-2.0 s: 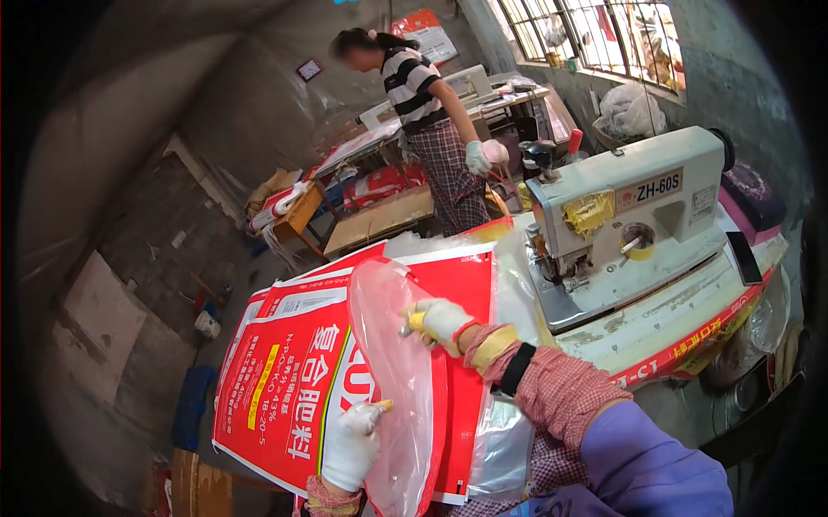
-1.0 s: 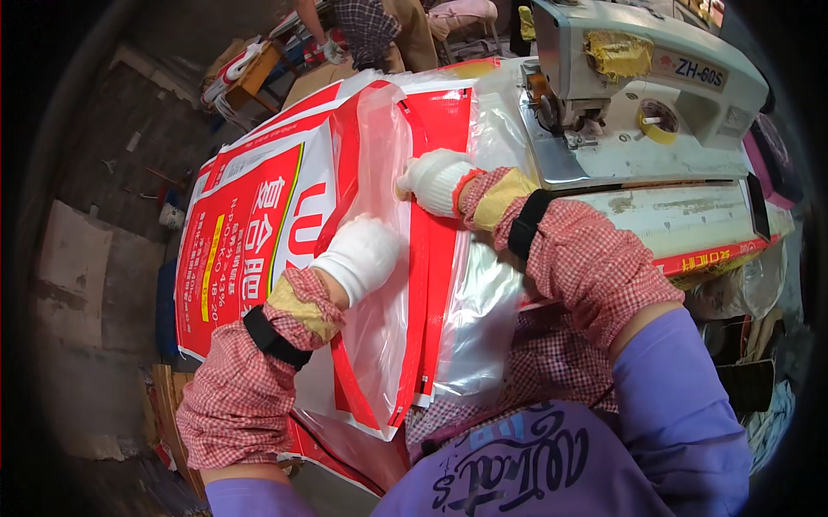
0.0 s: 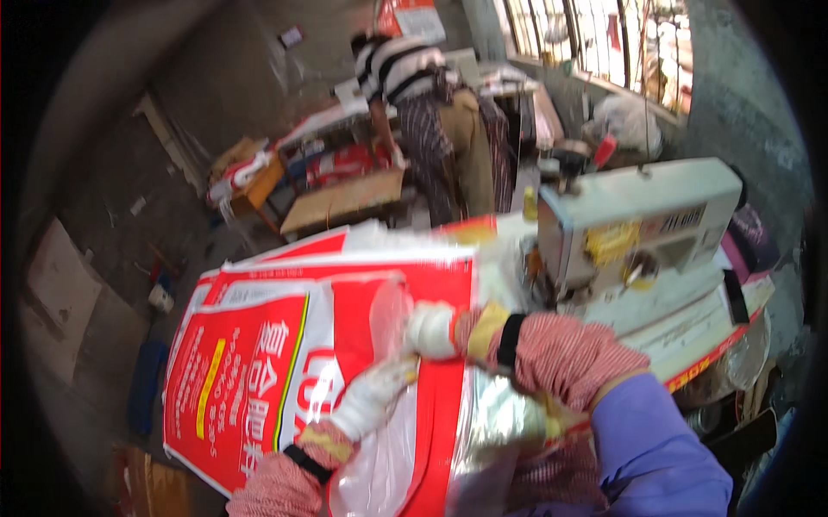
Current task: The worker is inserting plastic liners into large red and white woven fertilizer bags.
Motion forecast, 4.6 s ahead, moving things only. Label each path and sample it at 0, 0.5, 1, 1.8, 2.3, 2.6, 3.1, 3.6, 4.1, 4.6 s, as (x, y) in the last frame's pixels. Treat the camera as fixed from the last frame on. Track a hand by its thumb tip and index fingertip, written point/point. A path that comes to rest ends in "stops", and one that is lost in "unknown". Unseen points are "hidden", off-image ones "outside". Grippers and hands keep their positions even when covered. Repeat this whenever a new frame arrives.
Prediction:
red and white woven fertilizer bag: (287, 375) (289, 383) (291, 383) (267, 384) (274, 369) (275, 385) (283, 407) (307, 408) (317, 392) (320, 405)
clear plastic liner: (386, 414) (387, 411) (392, 413) (381, 408) (373, 402) (378, 413) (405, 445) (413, 419) (431, 420) (439, 430)
left hand: (401, 386)/(414, 372) (398, 388)/(414, 372) (409, 376)/(419, 364) (418, 337)/(433, 321) (399, 352)/(403, 348) (415, 335)/(419, 335) (409, 276)/(416, 262) (404, 300)/(402, 248) (452, 355)/(452, 346) (457, 356)/(462, 336)
right hand: (422, 346)/(414, 348) (423, 354)/(421, 356) (428, 349)/(436, 344) (414, 350)/(431, 336) (416, 394)/(416, 384) (391, 382)/(408, 377) (419, 410)/(425, 403) (462, 359)/(475, 328) (480, 347)/(489, 332) (490, 331)/(499, 319)

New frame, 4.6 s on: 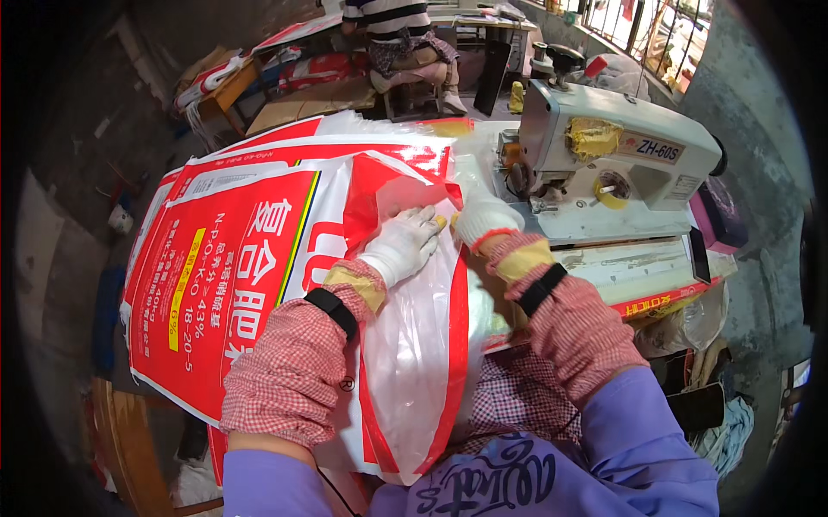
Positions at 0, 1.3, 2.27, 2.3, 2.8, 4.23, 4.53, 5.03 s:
red and white woven fertilizer bag: (287, 284) (281, 360) (283, 336) (281, 339) (405, 289) (412, 274) (430, 255) (423, 249)
clear plastic liner: (408, 317) (342, 346) (290, 318) (279, 318) (491, 253) (483, 245) (492, 228) (509, 276)
left hand: (432, 237)/(439, 218) (336, 135)/(311, 124) (148, 299)/(152, 305) (93, 260)/(100, 274) (459, 130)/(451, 131) (476, 146)/(467, 143) (477, 103)/(469, 98) (467, 278)/(472, 267)
right hand: (466, 219)/(475, 210) (419, 276)/(434, 272) (423, 203)/(444, 173) (417, 208)/(434, 175) (534, 378)/(521, 354) (540, 317)/(541, 315) (523, 253)/(526, 238) (543, 271)/(543, 235)

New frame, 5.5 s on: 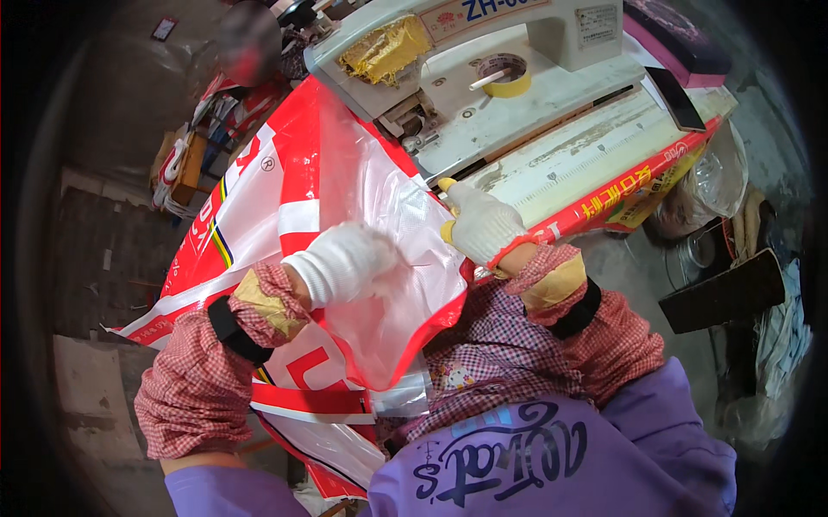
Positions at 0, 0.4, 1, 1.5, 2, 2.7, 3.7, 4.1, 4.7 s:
red and white woven fertilizer bag: (291, 258) (285, 261) (289, 264) (284, 262) (275, 247) (280, 243) (290, 239) (284, 254) (269, 287)
clear plastic liner: (388, 226) (388, 244) (388, 225) (379, 216) (384, 208) (401, 217) (383, 203) (369, 214) (367, 250)
left hand: (392, 284)/(405, 259) (408, 234)/(405, 240) (458, 320)/(451, 315) (460, 386)/(444, 356) (421, 344)/(421, 338) (384, 192)/(383, 187) (452, 251)/(457, 261) (437, 293)/(441, 289) (448, 405)/(447, 385)
right hand: (452, 224)/(454, 194) (443, 221)/(445, 190) (443, 219)/(448, 186) (448, 232)/(445, 208) (412, 181)/(420, 179) (425, 194)/(433, 189) (451, 228)/(450, 202) (431, 216)/(437, 213) (438, 211)/(442, 197)

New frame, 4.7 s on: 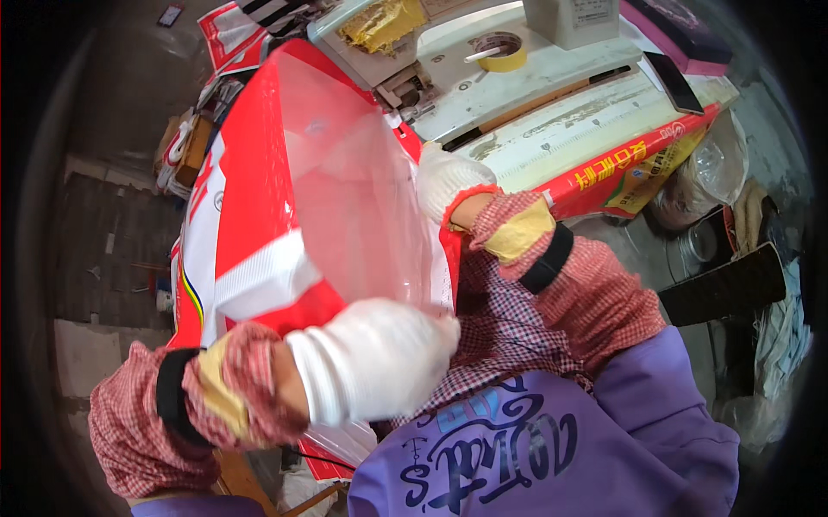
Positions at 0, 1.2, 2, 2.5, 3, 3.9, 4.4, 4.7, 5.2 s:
red and white woven fertilizer bag: (265, 239) (274, 211) (278, 199) (275, 203) (269, 209) (263, 183) (274, 201) (280, 185) (296, 228)
clear plastic liner: (362, 207) (367, 190) (363, 165) (390, 192) (400, 195) (354, 137) (373, 181) (364, 143) (392, 188)
left hand: (435, 360)/(435, 339) (377, 184)/(342, 159) (336, 195)/(326, 180) (389, 156)/(399, 139) (400, 162)/(406, 134) (395, 269)/(391, 241) (428, 341)/(423, 333) (453, 275)/(442, 270) (437, 277)/(427, 275)
right hand: (435, 178)/(440, 166) (425, 191)/(427, 169) (431, 185)/(443, 167) (429, 192)/(437, 168) (415, 152)/(422, 149) (418, 170)/(425, 168) (405, 146)/(410, 145) (441, 209)/(447, 203) (475, 245)/(477, 199)

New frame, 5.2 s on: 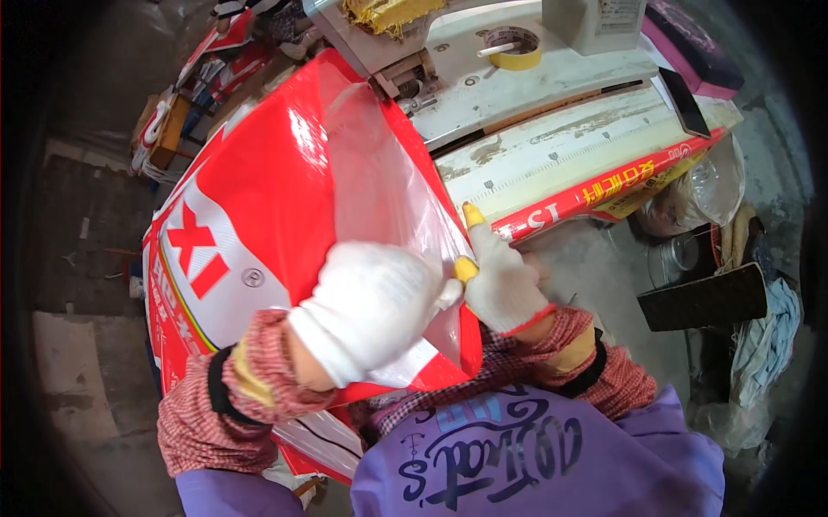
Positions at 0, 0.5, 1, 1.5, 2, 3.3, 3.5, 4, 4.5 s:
red and white woven fertilizer bag: (272, 239) (265, 225) (261, 210) (278, 214) (262, 189) (287, 210) (281, 220) (290, 227) (292, 232)
clear plastic liner: (382, 194) (386, 176) (385, 150) (395, 148) (350, 119) (393, 176) (394, 178) (395, 203) (396, 196)
left hand: (432, 299)/(420, 294) (363, 147)/(362, 137) (371, 74)/(351, 49) (369, 79)/(371, 67) (326, 86)/(300, 92) (417, 195)/(423, 185) (419, 183)/(413, 177) (404, 198)/(410, 196) (397, 229)/(412, 214)
right hand: (470, 259)/(474, 208) (437, 204)/(445, 189) (455, 211)/(460, 208) (444, 222)/(454, 223) (411, 160)/(416, 158) (441, 297)/(440, 297) (445, 304)/(449, 297) (444, 343)/(454, 327) (454, 362)/(433, 349)

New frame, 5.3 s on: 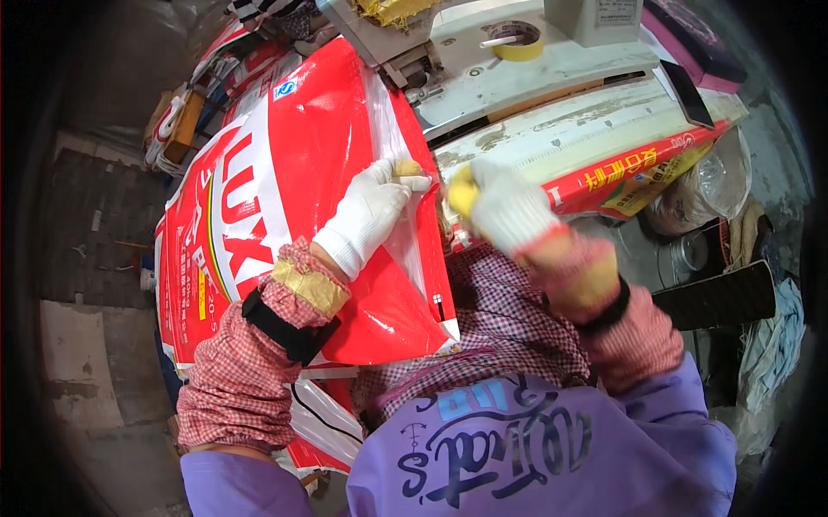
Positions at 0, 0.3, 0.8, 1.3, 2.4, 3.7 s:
clear plastic liner: (395, 181) (399, 168) (398, 163) (405, 159) (408, 159) (423, 179)
left hand: (408, 193)/(420, 171) (417, 192)/(428, 176) (418, 195)/(426, 193) (430, 186)/(427, 171) (430, 163)/(429, 176) (429, 167)/(435, 178)
right hand: (443, 204)/(460, 208) (449, 190)/(455, 176) (428, 163)/(437, 156) (436, 212)/(456, 213) (445, 262)/(459, 258) (433, 158)/(450, 166)

